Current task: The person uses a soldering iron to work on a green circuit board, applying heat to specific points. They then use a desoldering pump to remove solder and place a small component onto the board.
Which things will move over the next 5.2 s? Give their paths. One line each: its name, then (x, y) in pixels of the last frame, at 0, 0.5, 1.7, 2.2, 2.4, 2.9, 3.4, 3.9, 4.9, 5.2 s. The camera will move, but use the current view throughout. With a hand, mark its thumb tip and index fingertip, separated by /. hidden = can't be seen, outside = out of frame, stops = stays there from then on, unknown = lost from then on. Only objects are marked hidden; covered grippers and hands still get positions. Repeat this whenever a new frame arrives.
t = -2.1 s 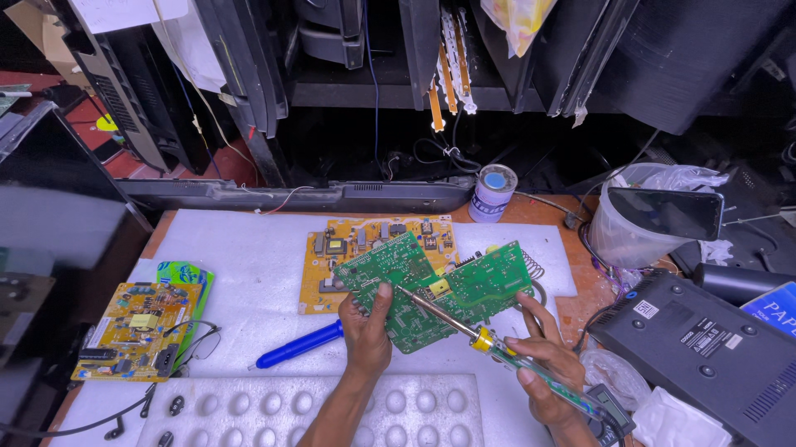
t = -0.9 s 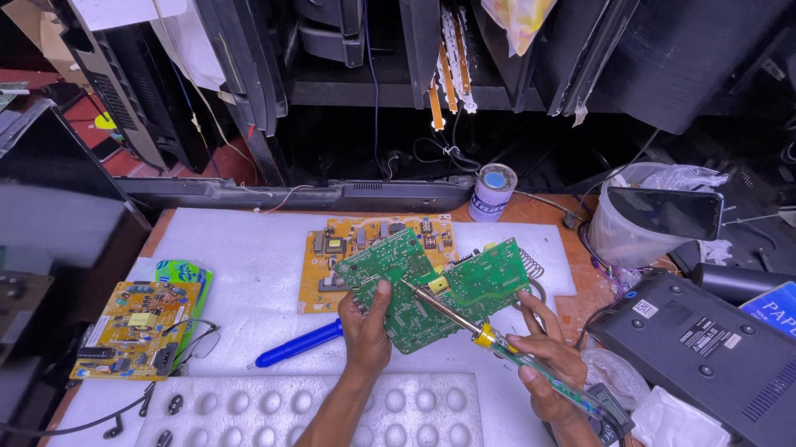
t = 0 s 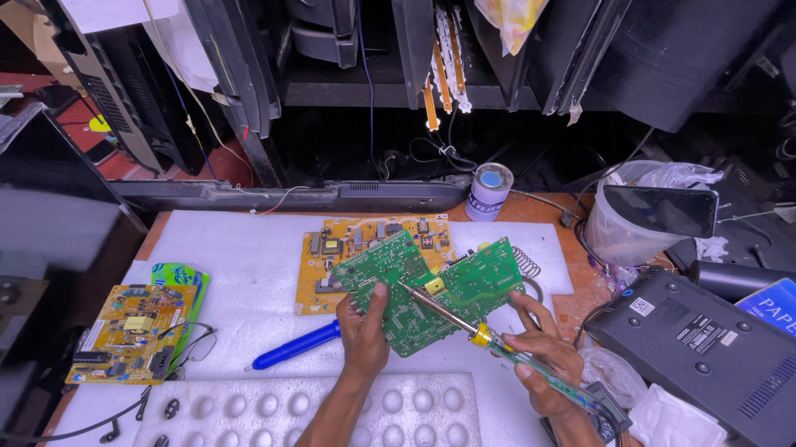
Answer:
green circuit board: (428, 291) (429, 290) (428, 289) (426, 291) (425, 291) (426, 292) (427, 291) (427, 293) (480, 344) (479, 344)
soldering iron with yellow collar: (493, 341) (494, 344) (487, 342) (487, 345) (487, 347) (490, 348) (492, 346) (493, 347) (581, 291) (577, 290)
left hand: (380, 285)/(383, 282) (380, 286)/(383, 274) (377, 285)/(378, 272) (375, 286)/(374, 272) (374, 288)/(373, 274) (377, 289)/(382, 284) (375, 288)/(379, 277) (376, 291)/(381, 282) (467, 382)/(481, 372) (473, 373)/(483, 366)
right hand: (519, 362)/(508, 342) (522, 367)/(509, 342) (516, 362)/(503, 341) (513, 368)/(503, 345) (515, 370)/(503, 345) (518, 372)/(506, 347) (521, 370)/(508, 346) (522, 370)/(508, 346) (545, 335)/(578, 299) (545, 335)/(575, 296)

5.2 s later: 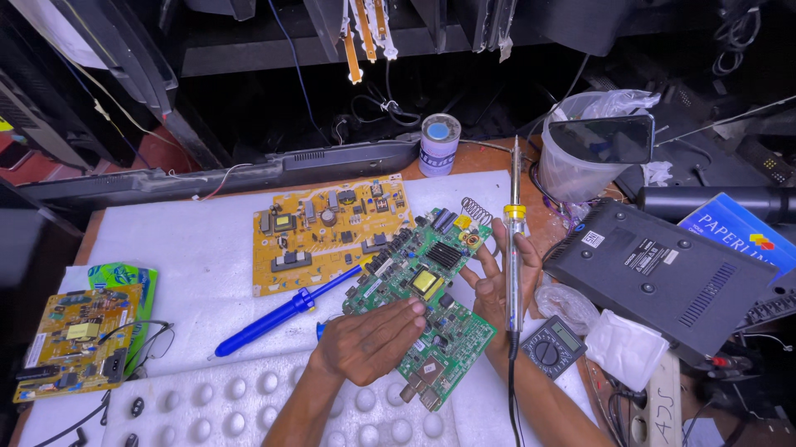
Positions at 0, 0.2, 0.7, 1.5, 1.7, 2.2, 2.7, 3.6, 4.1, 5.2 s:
green circuit board: (420, 302) (418, 303) (417, 287) (361, 327) (365, 326) (415, 284) (405, 342) (389, 354) (378, 336) (431, 323)
soldering iron with yellow collar: (515, 235) (511, 235) (511, 236) (446, 263) (442, 261) (513, 233) (493, 251) (472, 267) (427, 283) (489, 265)
white foam tray with round holes: (284, 413) (284, 413) (284, 413) (284, 413) (284, 413) (284, 413) (284, 413) (284, 413) (284, 413) (304, 445)
left hand: (413, 331)/(421, 323) (417, 323)/(415, 319) (389, 315)/(383, 295) (328, 309)/(318, 319) (331, 310)/(322, 316) (404, 291)/(372, 274) (418, 436)/(424, 431) (377, 404)/(376, 380) (369, 330)/(355, 325) (337, 378)/(321, 354)
right hand: (485, 284)/(516, 240) (482, 282)/(511, 240) (481, 283)/(513, 242) (420, 294)/(433, 267) (420, 292)/(429, 267) (481, 260)/(499, 245) (464, 281)/(496, 261) (437, 299)/(469, 278) (410, 309)/(419, 297) (468, 274)/(483, 287)

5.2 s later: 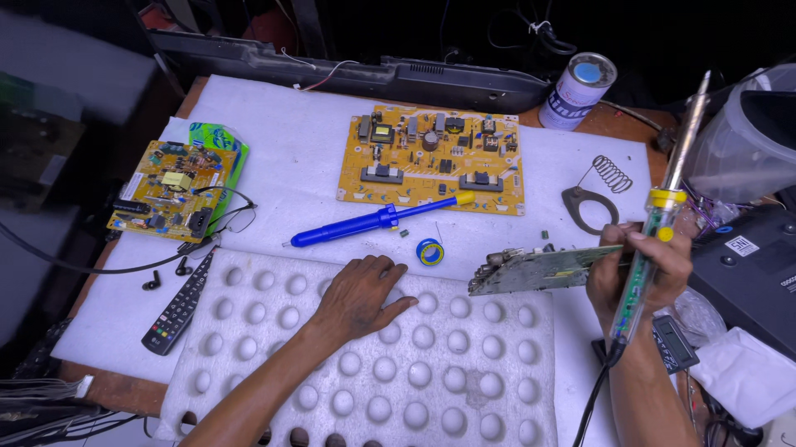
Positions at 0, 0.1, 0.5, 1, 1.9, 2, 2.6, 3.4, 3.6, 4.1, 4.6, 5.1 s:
green circuit board: (551, 269) (565, 266) (517, 268) (526, 253) (517, 256) (515, 256) (513, 257) (509, 262) stops
soldering iron with yellow collar: (660, 220) (690, 215) (603, 212) (592, 206) (586, 207) (585, 207) (577, 205) (574, 208) (573, 209) (574, 211) (569, 210) (563, 209)
small blue solder wire spool: (430, 252) (430, 252) hidden hidden (460, 265) (456, 262) (470, 263) (461, 270) (460, 270) (459, 268) (462, 262) (467, 259)
left hand: (415, 301)/(402, 272) (423, 297)/(407, 268) (443, 259)/(445, 232) (421, 249)/(429, 232) (436, 234)/(437, 230) (438, 233)/(436, 237) (477, 273)/(476, 267) (472, 280)/(471, 274) (472, 280)/(471, 273) (467, 275)/(465, 269) (475, 262)/(471, 256) (474, 251)/(471, 252)
right hand: (619, 226)/(643, 244) (653, 227)/(674, 240) (571, 222)/(584, 223) (561, 225)/(569, 212) (551, 228)/(561, 215) (551, 228)/(561, 216) (544, 230)/(555, 214) (542, 234)/(551, 220) (541, 235)/(551, 220) (540, 235)/(549, 223) (539, 236)/(546, 221) (536, 233)/(539, 218)

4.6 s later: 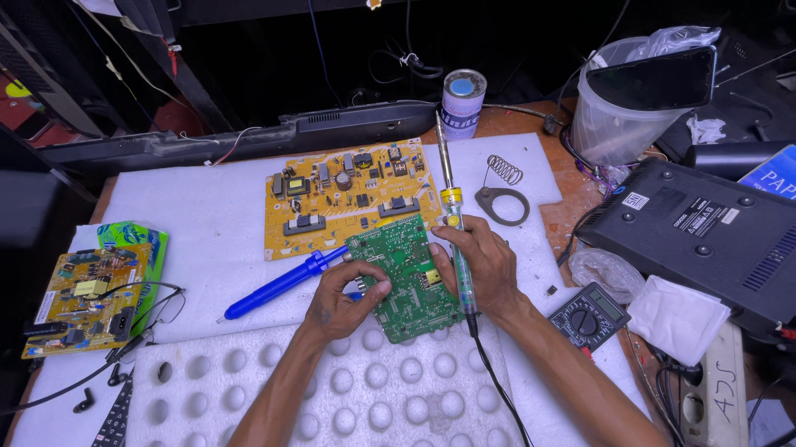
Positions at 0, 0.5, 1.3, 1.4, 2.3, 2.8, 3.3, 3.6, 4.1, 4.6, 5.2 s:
soldering iron with yellow collar: (454, 215) (450, 216) (412, 251) (412, 251) (452, 262) (490, 308) (482, 314) stops
left hand: (391, 286)/(387, 281) (389, 275)/(388, 277) stops
right hand: (438, 245)/(436, 231) (435, 244)/(431, 230) (418, 284)/(404, 274) (418, 285)/(404, 273) (464, 287)/(458, 255) (500, 319)/(495, 307) (493, 325)/(485, 310) stops

